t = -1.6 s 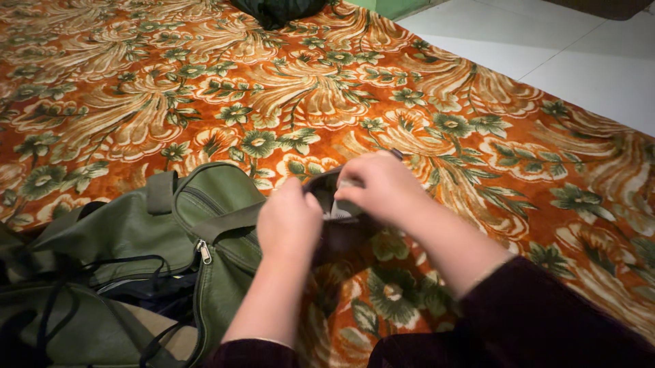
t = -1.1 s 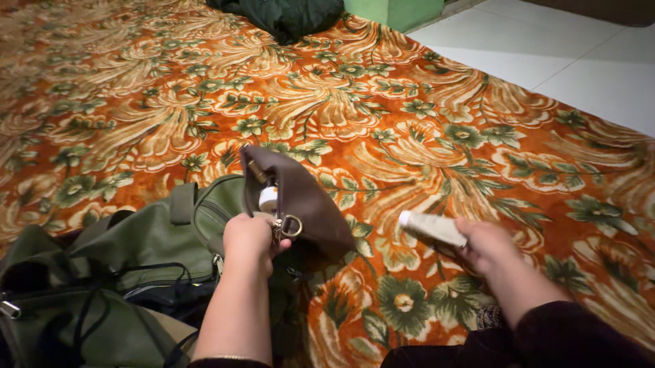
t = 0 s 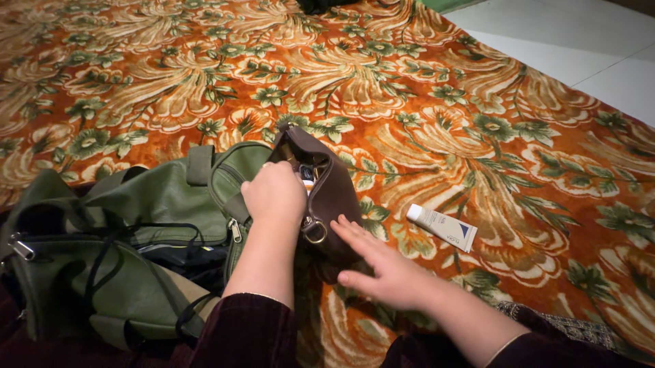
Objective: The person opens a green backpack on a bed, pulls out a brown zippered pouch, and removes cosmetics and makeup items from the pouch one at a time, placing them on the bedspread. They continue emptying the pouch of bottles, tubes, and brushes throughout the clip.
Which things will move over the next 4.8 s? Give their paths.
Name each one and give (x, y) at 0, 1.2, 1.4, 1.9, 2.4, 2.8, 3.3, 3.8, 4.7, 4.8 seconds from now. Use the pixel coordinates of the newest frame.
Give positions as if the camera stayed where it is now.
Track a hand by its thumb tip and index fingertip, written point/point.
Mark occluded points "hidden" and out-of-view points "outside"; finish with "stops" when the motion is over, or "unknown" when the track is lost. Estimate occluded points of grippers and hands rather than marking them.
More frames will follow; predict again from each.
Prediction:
thin dark pencil with silver cap: hidden (475, 190) (464, 222) (479, 229) (479, 229) (479, 229) (479, 229) hidden hidden hidden
small round white jar: hidden hidden hidden hidden (323, 173) (415, 165) (494, 230) (499, 229) (507, 225) (507, 225)
left hand: (297, 174)/(287, 176) (335, 161)/(337, 148) (305, 189)/(301, 181) (310, 182)/(308, 181) (334, 182)/(308, 166) (414, 191)/(395, 138) (276, 169)/(268, 156) (295, 212)/(302, 206) (323, 209)/(321, 192) (319, 206)/(320, 197)
right hand: (343, 279)/(336, 226) (476, 209)/(479, 204) (475, 237)/(476, 232) (384, 219)/(378, 189) (379, 234)/(372, 203) (438, 174)/(420, 156) (473, 227)/(501, 209) (446, 207)/(473, 180) (428, 217)/(427, 194) (426, 214)/(426, 193)

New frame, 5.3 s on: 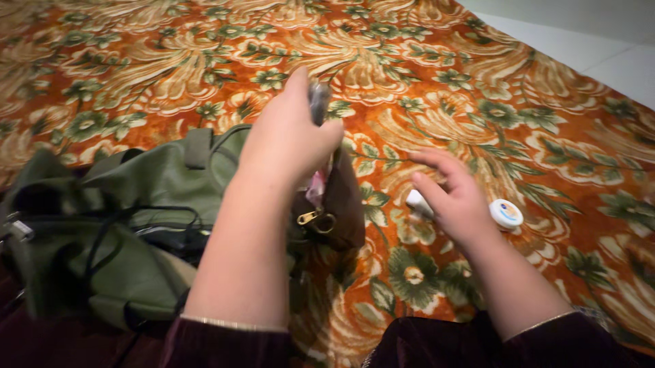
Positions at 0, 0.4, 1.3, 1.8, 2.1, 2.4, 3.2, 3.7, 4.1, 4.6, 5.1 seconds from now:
foundation bottle with black cap: (318, 106) (469, 146) (462, 206) hidden hidden hidden (458, 219) stops
small dark cosmetic pot: hidden hidden hidden hidden (267, 132) (347, 109) hidden hidden hidden hidden hidden
red lip gloss tube: hidden hidden hidden hidden hidden hidden hidden hidden (287, 164) (331, 115) (443, 162)
left hand: (337, 130)/(307, 76) (452, 175)/(420, 136) (278, 186)/(282, 176) (298, 175)/(285, 156) (297, 142)/(266, 135) (372, 116)/(346, 110) (251, 168)/(253, 150) (308, 190)/(311, 180) (294, 172)/(291, 163) (329, 118)/(315, 99) (419, 205)/(419, 160)
right hand: (413, 181)/(411, 156) (441, 167)/(453, 142) (463, 214)/(471, 187) (438, 203)/(441, 183) (423, 190)/(423, 170) (425, 164)/(403, 154) (454, 214)/(478, 206) (453, 192)/(464, 177) (450, 189)/(454, 176) (443, 159)/(429, 142) (441, 175)/(444, 155)

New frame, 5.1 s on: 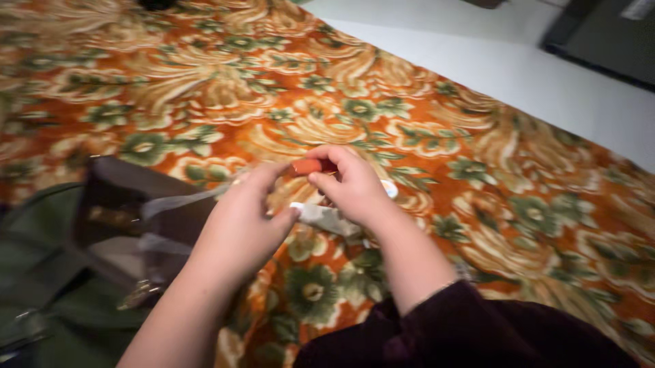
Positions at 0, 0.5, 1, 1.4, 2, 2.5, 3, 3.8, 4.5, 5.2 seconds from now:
red lip gloss tube: (310, 166) (349, 198) (364, 201) (378, 204) stops
olive-gold cosmetic bottle: hidden hidden hidden hidden (178, 141) (332, 179) (319, 188) stops
slim pale lip gloss tube: hidden hidden hidden hidden hidden hidden hidden (164, 172) (320, 155) (340, 191)
translucent ribbon strip: (179, 204) (193, 214) stops
left hand: (294, 214)/(284, 170) (107, 181)/(98, 155) (159, 217)/(154, 209) (145, 208)/(147, 210) (173, 152)/(142, 156) (102, 169)/(80, 156) (155, 212)/(153, 212) (183, 184)/(166, 184) (309, 198)/(292, 185) (151, 219)/(152, 212)
right hand: (313, 178)/(312, 158) (351, 204)/(355, 186) (353, 187)/(359, 170) (345, 182)/(343, 174) (290, 187)/(302, 130) (341, 191)/(346, 168) (349, 193)/(358, 171) (330, 190)/(329, 176) (313, 160)/(308, 169) (342, 196)/(349, 185)

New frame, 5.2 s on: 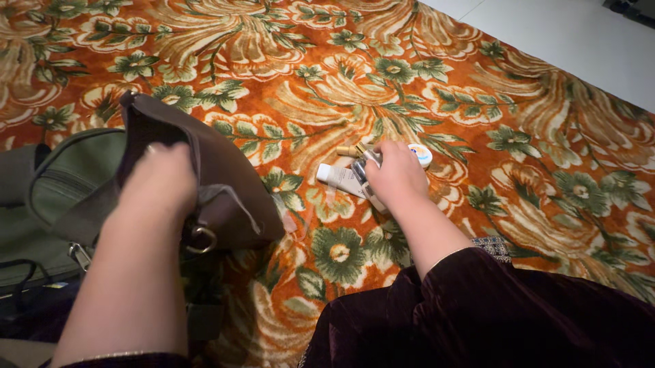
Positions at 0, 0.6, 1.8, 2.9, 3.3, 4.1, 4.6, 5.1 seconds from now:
slim pale lip gloss tube: (369, 156) hidden hidden (365, 169) stops
bright pink comb: hidden hidden (264, 82) (382, 144) (387, 128) (375, 136) stops
brown and gold makeup stick: hidden hidden hidden hidden hidden (291, 139) (392, 137) hidden
left hand: (179, 174)/(179, 167) (197, 188)/(185, 176) (281, 111)/(274, 109) (180, 173)/(177, 167) (184, 186)/(182, 177) (285, 122)/(275, 90) (127, 131)/(117, 119) (202, 196)/(198, 189)
right hand: (371, 162)/(378, 151) (355, 171)/(357, 165) (330, 137)/(316, 127) (387, 155)/(388, 152) (375, 150)/(375, 140) (308, 151)/(291, 135) (396, 154)/(397, 148) (377, 164)/(390, 144)

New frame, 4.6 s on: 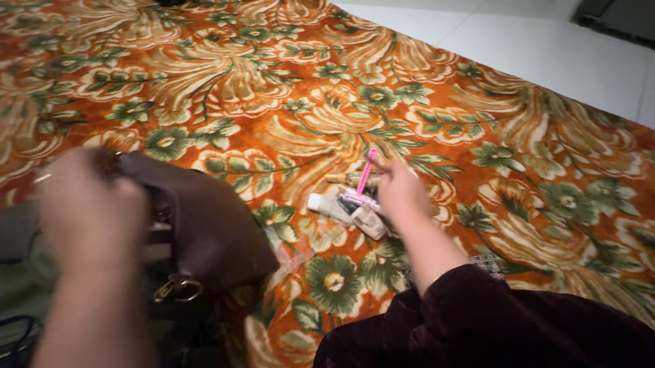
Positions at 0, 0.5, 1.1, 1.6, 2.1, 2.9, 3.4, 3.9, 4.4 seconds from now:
bright pink comb: (366, 172) (366, 172) (366, 172) (366, 172) (366, 172) (330, 175) (325, 166) (327, 171) (330, 177)
light pink makeup pencil: hidden hidden (139, 199) (270, 155) (377, 176) (408, 209) stops
mauve lipstick tube: hidden hidden hidden hidden hidden hidden hidden (149, 142) (349, 170)
left hand: (121, 176)/(112, 166) (198, 231)/(195, 224) (127, 206)/(131, 202) (273, 156)/(269, 156) (144, 178)/(139, 165) (196, 226)/(194, 221) (226, 221)/(224, 215) (163, 147)/(138, 146) (280, 172)/(267, 154)
right hand: (388, 176)/(388, 170) (369, 187)/(381, 167) (352, 176)/(358, 158) (318, 166)/(305, 161) (373, 177)/(381, 178) (357, 184)/(360, 178) (346, 184)/(347, 174) (320, 173)/(312, 166) (354, 151)/(353, 147)

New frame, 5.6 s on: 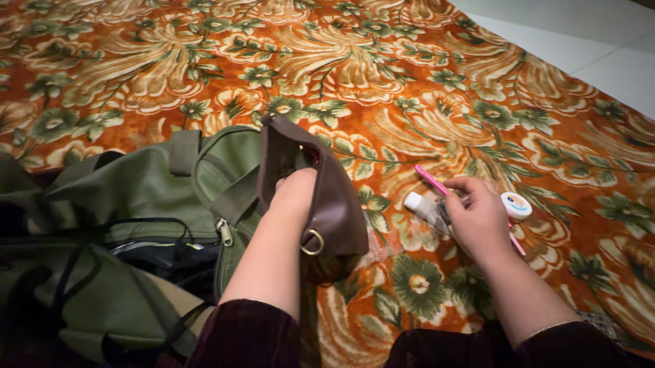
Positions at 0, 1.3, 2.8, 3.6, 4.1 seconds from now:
white makeup stick: hidden (482, 187) hidden (462, 218) hidden
dark metallic makeup pen: hidden hidden hidden (490, 157) (447, 193)
translucent ribbon strip: hidden hidden hidden (362, 185) (300, 187)
left hand: (318, 190)/(307, 187) (371, 143)/(363, 126) (287, 125)/(275, 128) (332, 128)/(321, 105) (278, 188)/(270, 184)
right hand: (449, 195)/(450, 186) (469, 188)/(494, 165) (440, 186)/(449, 162) (470, 169)/(475, 173) (456, 209)/(469, 193)

